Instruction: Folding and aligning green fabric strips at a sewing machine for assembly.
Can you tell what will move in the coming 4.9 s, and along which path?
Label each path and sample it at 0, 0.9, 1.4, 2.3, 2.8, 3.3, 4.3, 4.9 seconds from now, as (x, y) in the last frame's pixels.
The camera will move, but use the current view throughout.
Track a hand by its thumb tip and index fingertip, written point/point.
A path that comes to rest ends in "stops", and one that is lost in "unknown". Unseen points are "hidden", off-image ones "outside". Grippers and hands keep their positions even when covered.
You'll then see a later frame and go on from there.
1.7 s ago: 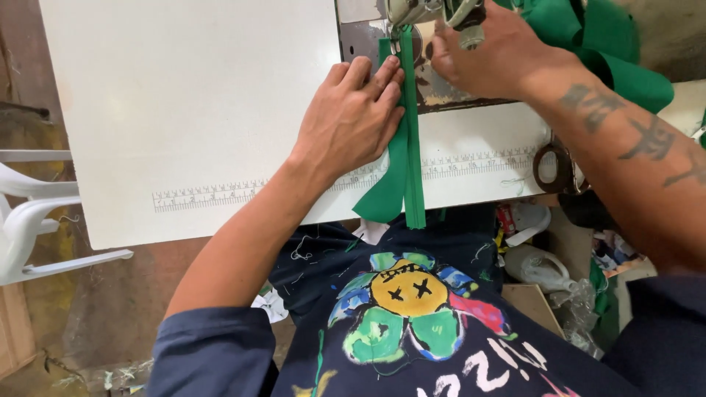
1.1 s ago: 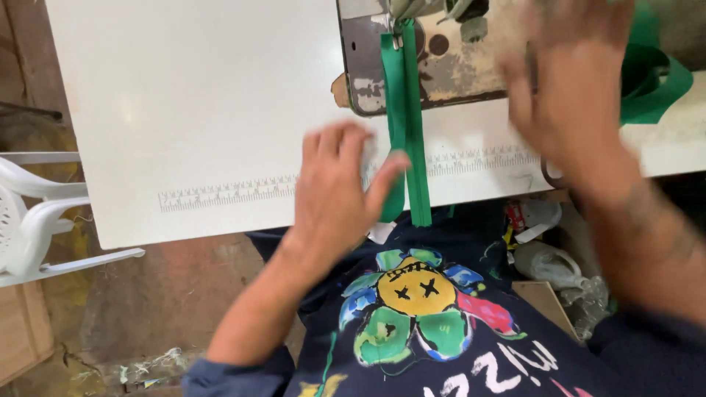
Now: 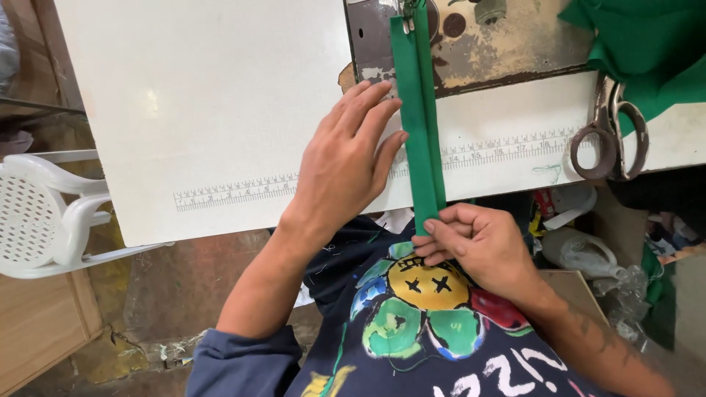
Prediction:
green zipper with attached fabric strip: (419, 124) (421, 119) (420, 121) (418, 118) (415, 97) (410, 76) (412, 86) (413, 88)
left hand: (404, 133)/(399, 106) (424, 142)/(424, 103) (427, 150)/(422, 109) (408, 92)/(399, 67) (404, 73)/(393, 30) unknown
right hand: (426, 226)/(423, 231) (423, 223)/(418, 240) (426, 223)/(421, 237) (411, 168)/(409, 106) (410, 147)/(408, 90) (410, 142)/(404, 91) (414, 193)/(411, 177) (416, 205)/(414, 183)

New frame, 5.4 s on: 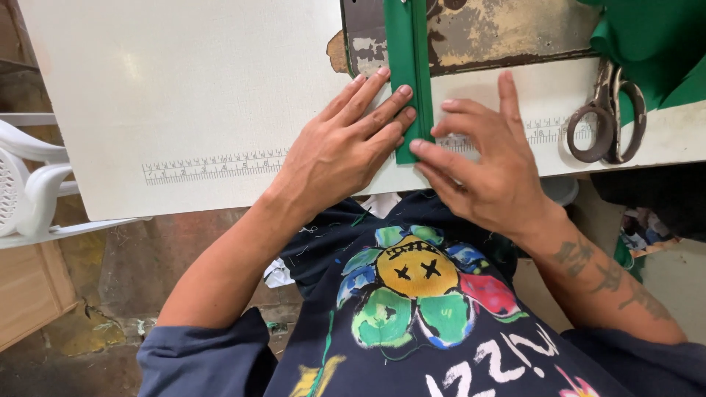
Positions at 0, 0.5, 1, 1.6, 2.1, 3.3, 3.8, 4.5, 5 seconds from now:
green zipper with attached fabric strip: (408, 66) (407, 59) (409, 55) (408, 55) (407, 58) (406, 7) (406, 14) stops
left hand: (400, 141)/(412, 115) (414, 166)/(416, 131) (408, 147)/(412, 140) (409, 147)/(411, 137) (407, 111)/(406, 100) (393, 43)/outside (388, 100)/(405, 63) (388, 95)/(406, 59) (389, 99)/(407, 66)
right hand: (418, 160)/(418, 146) (417, 148)/(432, 147) (444, 142)/(426, 128) (447, 140)/(428, 124) (409, 124)/(401, 101) (402, 122)/(396, 83) (423, 114)/(434, 53) (407, 100)/(408, 84) (404, 117)/(402, 99)

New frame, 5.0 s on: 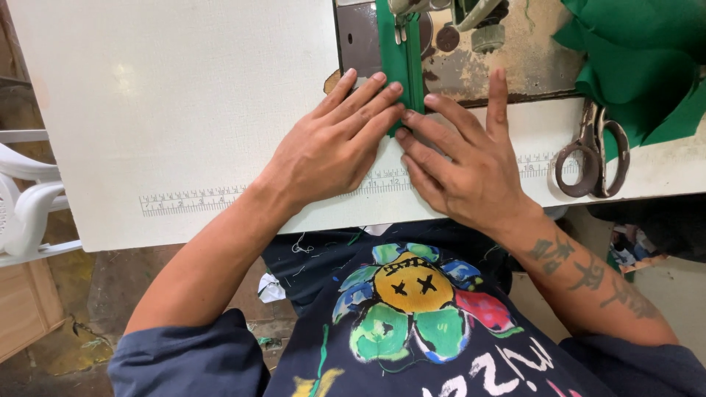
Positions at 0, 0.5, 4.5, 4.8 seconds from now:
green zipper with attached fabric strip: (402, 57) (401, 57) outside (151, 111)
large metal scissors: (591, 137) (591, 137) (591, 137) (578, 145)
left hand: (385, 136)/(401, 105) (384, 138)/(401, 107) outside (265, 132)/(213, 76)
right hand: (399, 153)/(397, 136) (409, 144)/(408, 114) (652, 165)/(702, 123) (552, 174)/(593, 116)

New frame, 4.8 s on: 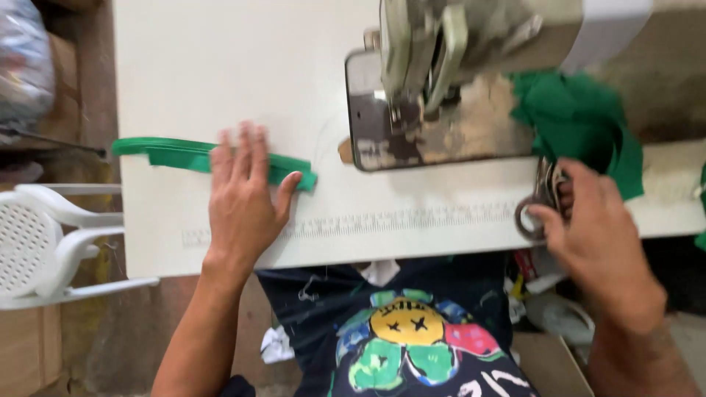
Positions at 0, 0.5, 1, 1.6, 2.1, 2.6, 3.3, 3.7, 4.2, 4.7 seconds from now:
green zipper with attached fabric strip: (212, 158) (211, 208) (213, 205) (337, 192) (360, 187) (390, 193) (360, 200) stops
green fabric strip: hidden hidden hidden hidden hidden hidden (441, 249) (445, 254) (433, 255) (431, 274)
large metal scissors: (547, 185) (548, 199) (442, 242) (550, 151) (565, 173) stops
pile of green fabric strips: (579, 127) (579, 127) (579, 127) (579, 127) (579, 127) (593, 101) (565, 121) stops
left hand: (298, 175)/(264, 133) (317, 207)/(311, 207) (314, 211)/(312, 213) (363, 217)/(325, 149) (356, 174)/(334, 103) (422, 235)/(429, 193) (454, 207)/(476, 182) (440, 256)/(470, 209) (418, 243)/(401, 235) (423, 266)/(421, 249)
right hand: (533, 212)/(558, 164) (594, 214)/(576, 220) (495, 279)/(464, 251) (556, 180)/(561, 152) (367, 314)/(367, 248) (645, 76)/(646, 91) (446, 300)/(447, 294) (453, 263)/(469, 223) (463, 242)/(461, 234) (434, 267)/(446, 232)

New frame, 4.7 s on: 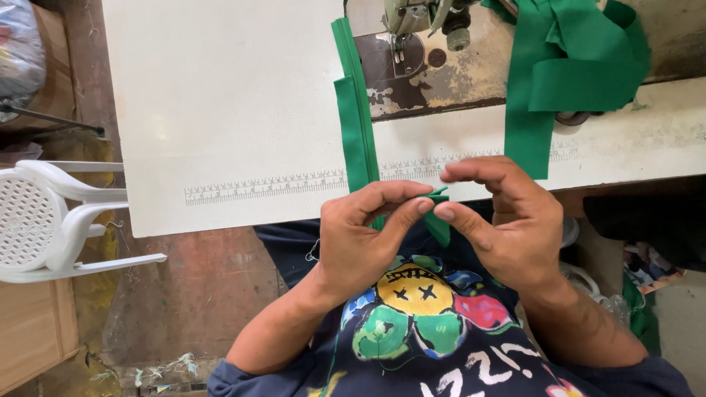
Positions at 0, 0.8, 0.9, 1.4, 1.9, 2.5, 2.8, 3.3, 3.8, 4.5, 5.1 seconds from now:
green zipper with attached fabric strip: (357, 135) (357, 135) (357, 135) (357, 135) (357, 135) (286, 121) (338, 92) (390, 94) (389, 105) (377, 100) (380, 105)
green fabric strip: (435, 215) (440, 208) (437, 202) (430, 187) (378, 200) (326, 235) (358, 204) (415, 178) (424, 162) (409, 156) (410, 150)
left hand: (427, 206)/(424, 189) (438, 193)/(433, 191) (432, 168)/(426, 169) (420, 116)/(409, 136) (358, 119)/(359, 127) (271, 154)/(274, 157) (326, 133)/(329, 129) (388, 87)/(386, 94) (398, 75)/(389, 77) (393, 77)/(384, 74) (398, 110)/(383, 78)
right hand: (438, 209)/(450, 174) (430, 221)/(439, 187) (428, 217)/(431, 175) (430, 207)/(462, 127) (384, 189)/(358, 183) (287, 198)/(286, 198) (335, 182)/(330, 174) (412, 152)/(393, 143) (424, 135)/(409, 132) (420, 144)/(402, 136) (406, 143)/(396, 105)

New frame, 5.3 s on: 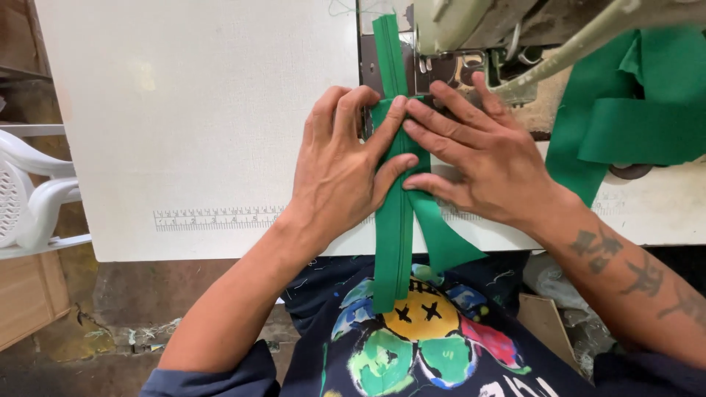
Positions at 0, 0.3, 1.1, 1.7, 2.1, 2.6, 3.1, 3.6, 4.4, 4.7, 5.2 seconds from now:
green zipper with attached fabric strip: (395, 182) (395, 158) (393, 156) (391, 173) (405, 170) (411, 158) (411, 156) (403, 162) (400, 171) (402, 168) (406, 168)
green fabric strip: (426, 196) (422, 189) (421, 183) (420, 178) (432, 169) stops
left hand: (417, 155)/(398, 98) (416, 170)/(397, 134) (411, 169)/(396, 141) (409, 171)/(404, 134) (417, 160)/(418, 119) (423, 148)/(421, 105) (422, 142)/(419, 103) (421, 143)/(420, 102) (420, 148)/(423, 109) stops
right hand: (405, 184)/(400, 122) (407, 181)/(404, 119) (408, 182)/(407, 115) (404, 185)/(404, 116) (418, 169)/(416, 102) (429, 164)/(431, 89) (424, 161)/(433, 84) (426, 157)/(430, 81) (423, 153)/(419, 95) stops

